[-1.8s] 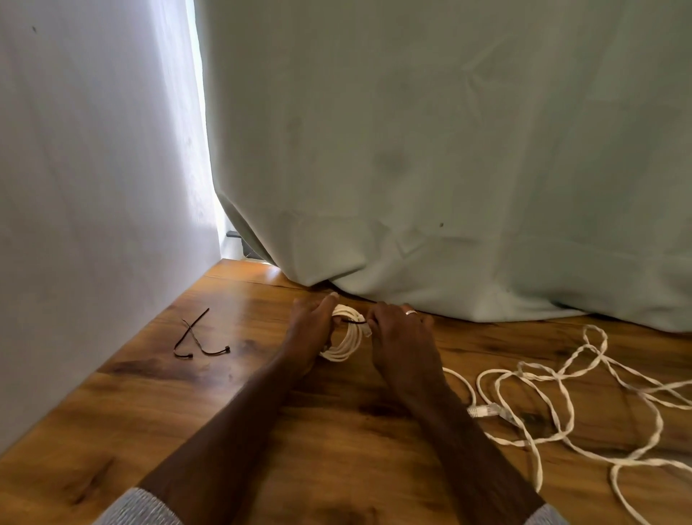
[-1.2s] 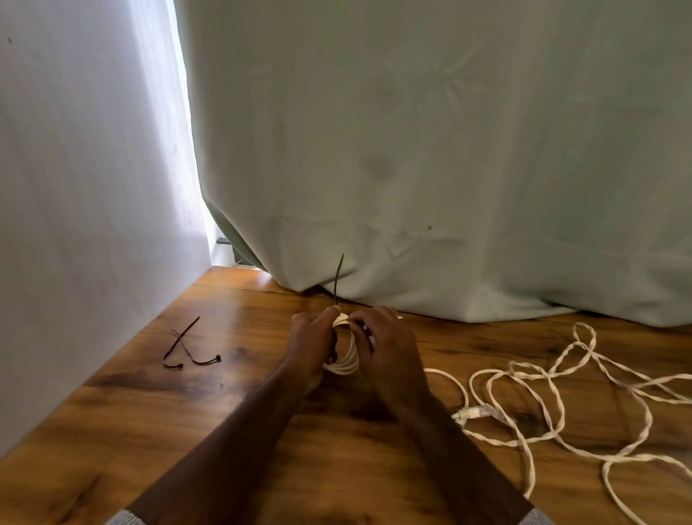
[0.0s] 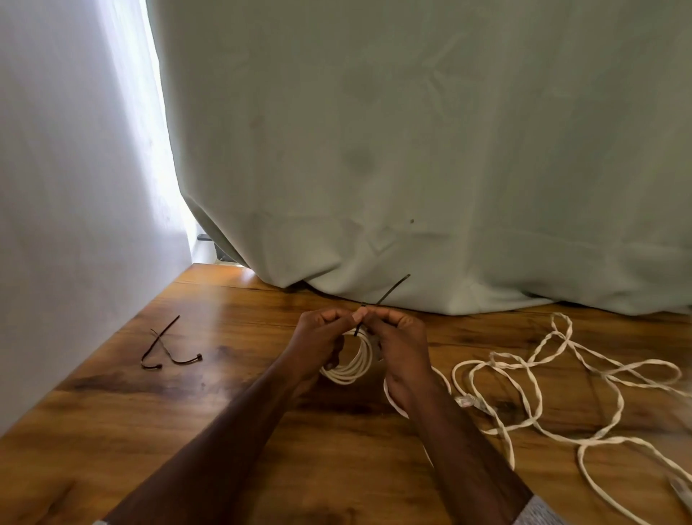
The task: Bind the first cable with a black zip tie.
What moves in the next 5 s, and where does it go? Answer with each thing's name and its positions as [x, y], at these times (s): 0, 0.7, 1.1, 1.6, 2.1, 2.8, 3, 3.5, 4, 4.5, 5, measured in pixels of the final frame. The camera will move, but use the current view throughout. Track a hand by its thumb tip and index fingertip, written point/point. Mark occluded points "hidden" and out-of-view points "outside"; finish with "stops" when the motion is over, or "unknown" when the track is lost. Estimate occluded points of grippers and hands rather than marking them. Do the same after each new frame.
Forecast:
small coiled white cable: [350, 359] [352, 364] [351, 363] [351, 364] [349, 365] [345, 365] [343, 367] [339, 370] [338, 372] [335, 371] [341, 358]
black zip tie: [376, 304] [375, 316] [361, 324] [360, 325] [359, 327] [354, 330] [353, 331] [352, 333] [350, 338] [345, 342] [364, 322]
left hand: [363, 312]/[363, 327] [358, 327]/[361, 335] [357, 324]/[360, 334] [356, 325]/[362, 335] [356, 326]/[361, 337] [354, 325]/[355, 340] [353, 328]/[355, 341] [350, 334]/[344, 346] [355, 335]/[355, 348] [352, 334]/[351, 344] [352, 317]/[345, 317]
right hand: [361, 312]/[358, 310] [396, 290]/[406, 286] [372, 315]/[369, 310] [369, 317]/[364, 312] [370, 319]/[364, 314] [365, 320]/[360, 314] [364, 321]/[357, 305] [360, 329]/[353, 317] [359, 333]/[352, 324] [357, 333]/[348, 322] [377, 302]/[371, 301]

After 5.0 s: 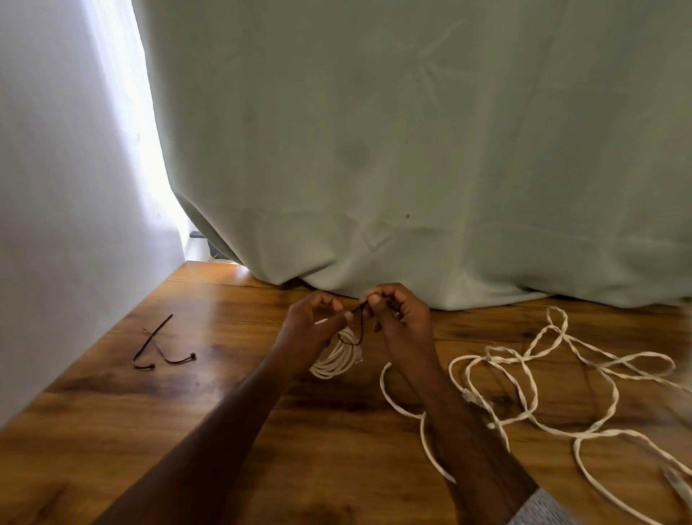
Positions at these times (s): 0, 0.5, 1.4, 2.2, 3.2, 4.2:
small coiled white cable: [337, 354] [339, 343] [340, 340] [336, 338] [348, 351] [364, 357]
black zip tie: [360, 318] [372, 301] [360, 285] [353, 294] [373, 301] [393, 288]
left hand: [348, 313]/[340, 313] [335, 303]/[346, 302] [352, 313]/[356, 313] [347, 310]/[346, 309] [342, 307]/[341, 329] [361, 326]/[366, 311]
right hand: [373, 297]/[367, 297] [420, 268]/[412, 270] [360, 299]/[365, 275] [369, 301]/[393, 272] [370, 293]/[357, 308] [384, 284]/[367, 303]

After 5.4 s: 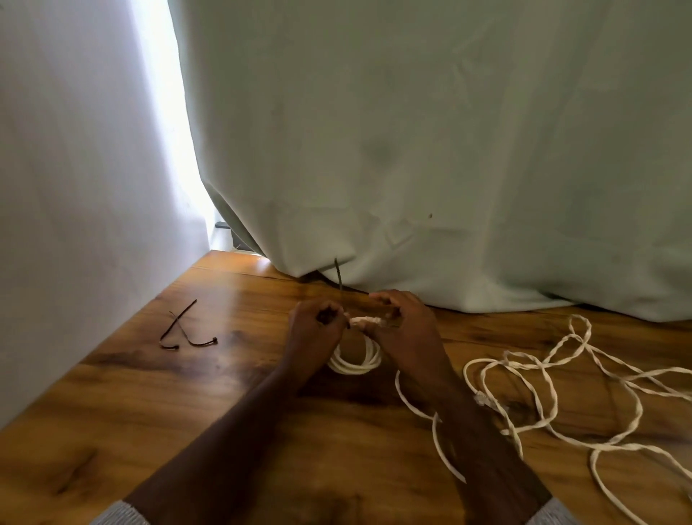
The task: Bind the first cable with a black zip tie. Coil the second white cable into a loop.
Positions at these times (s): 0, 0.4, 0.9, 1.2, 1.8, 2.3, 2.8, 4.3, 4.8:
small coiled white cable: [356, 346] [289, 326] [286, 326] stops
black zip tie: [341, 290] [269, 290] [282, 313] [281, 312] [292, 313] stops
long twisted white cable: [550, 388] [550, 388] [550, 388] [550, 388] [550, 388] [559, 409] [585, 361] [474, 331] [409, 333]
left hand: [344, 317]/[348, 321] [270, 305]/[273, 303] [273, 304]/[275, 302] [265, 302]/[268, 297] [361, 331]/[364, 324] [417, 422]/[445, 405] [438, 357]/[430, 305] [362, 253]/[368, 243] [386, 294]/[396, 298]
right hand: [355, 322]/[366, 298] [304, 331]/[308, 314] [299, 324]/[304, 311] [299, 327]/[304, 314] [374, 335]/[371, 334] [435, 448]/[456, 450] [449, 331]/[440, 328] [388, 325]/[383, 314] [396, 332]/[394, 325]

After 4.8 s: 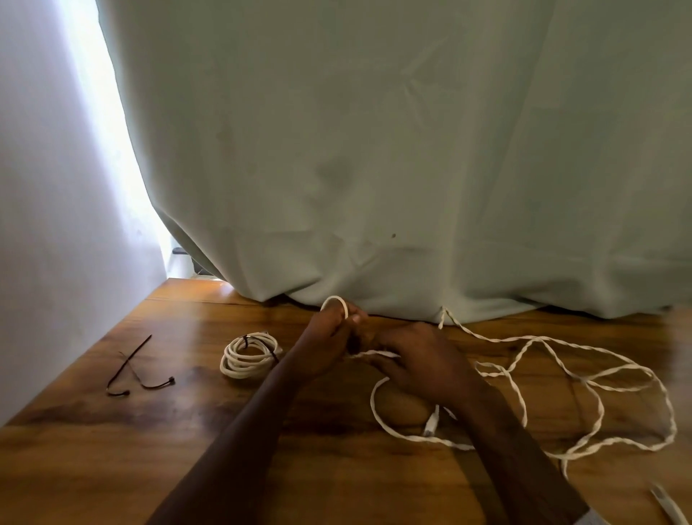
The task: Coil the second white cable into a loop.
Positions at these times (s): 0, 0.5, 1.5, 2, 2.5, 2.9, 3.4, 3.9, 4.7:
long twisted white cable: [378, 354] [380, 319] [365, 305] [340, 302] [328, 321] [334, 323] [355, 325] [371, 335] [338, 313]
left hand: [354, 315]/[364, 318] [375, 311]/[391, 358] [364, 297]/[401, 317] [319, 285]/[349, 281] [302, 277]/[330, 268] [328, 279]/[337, 271] [368, 314]/[374, 332] [374, 306]/[395, 362] [337, 285]/[375, 290]
right hand: [365, 355]/[363, 347] [400, 315]/[389, 304] [400, 306]/[393, 297] [379, 340]/[378, 342] [358, 366]/[361, 364] [354, 378]/[364, 376] [365, 350]/[372, 344] [401, 320]/[384, 308] [377, 341]/[362, 327]

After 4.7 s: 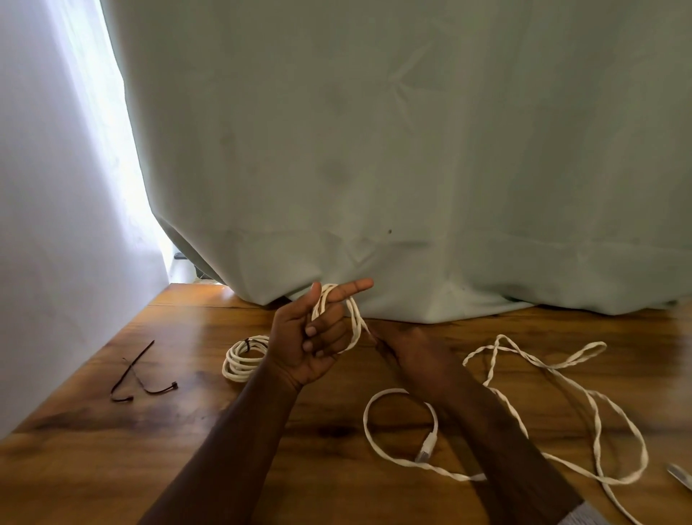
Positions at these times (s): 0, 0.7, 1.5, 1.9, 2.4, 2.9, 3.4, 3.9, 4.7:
long twisted white cable: [337, 314] [321, 323] [327, 312] [333, 317] [362, 328] [376, 341] [363, 337] [364, 336] [371, 352]
left hand: [335, 286]/[374, 291] [304, 275]/[330, 281] [355, 305]/[344, 330] [330, 293]/[340, 317] [351, 301]/[368, 344] [375, 311]/[388, 366] [361, 297]/[382, 344] [367, 310]/[379, 352] [371, 333]/[377, 355]
right hand: [377, 341]/[362, 327] [361, 351]/[355, 336] [351, 343]/[355, 345] [380, 341]/[388, 321] [405, 310]/[405, 314] [410, 306]/[409, 295] [405, 310]/[402, 298] [404, 324]/[401, 301] [384, 328]/[383, 326]

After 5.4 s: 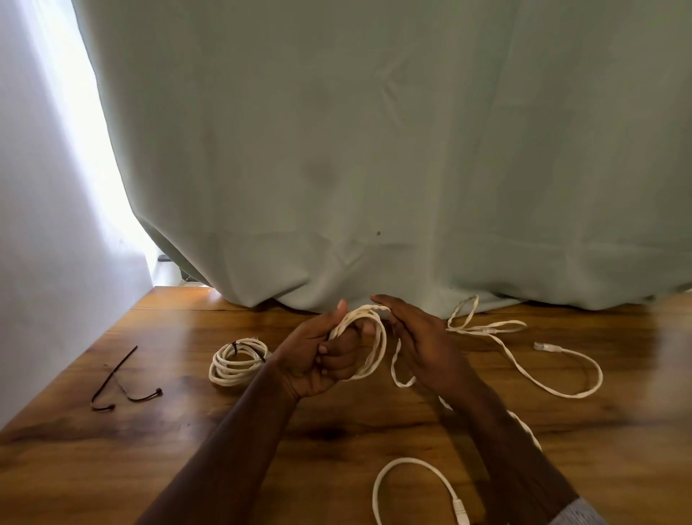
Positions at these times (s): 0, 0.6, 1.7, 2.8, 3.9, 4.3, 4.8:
long twisted white cable: [360, 336] [341, 302] [308, 307] [341, 327] [359, 337] [351, 323] [330, 304]
left hand: [357, 303]/[385, 333] [322, 270]/[369, 273] [275, 266]/[307, 262] [339, 302]/[357, 323] [354, 306]/[366, 339] [337, 288]/[362, 321] [306, 275]/[347, 280]
right hand: [392, 317]/[374, 294] [360, 343]/[361, 289] [325, 382]/[330, 375] [361, 350]/[356, 332] [366, 317]/[361, 291] [374, 308]/[375, 308] [354, 345]/[355, 334]

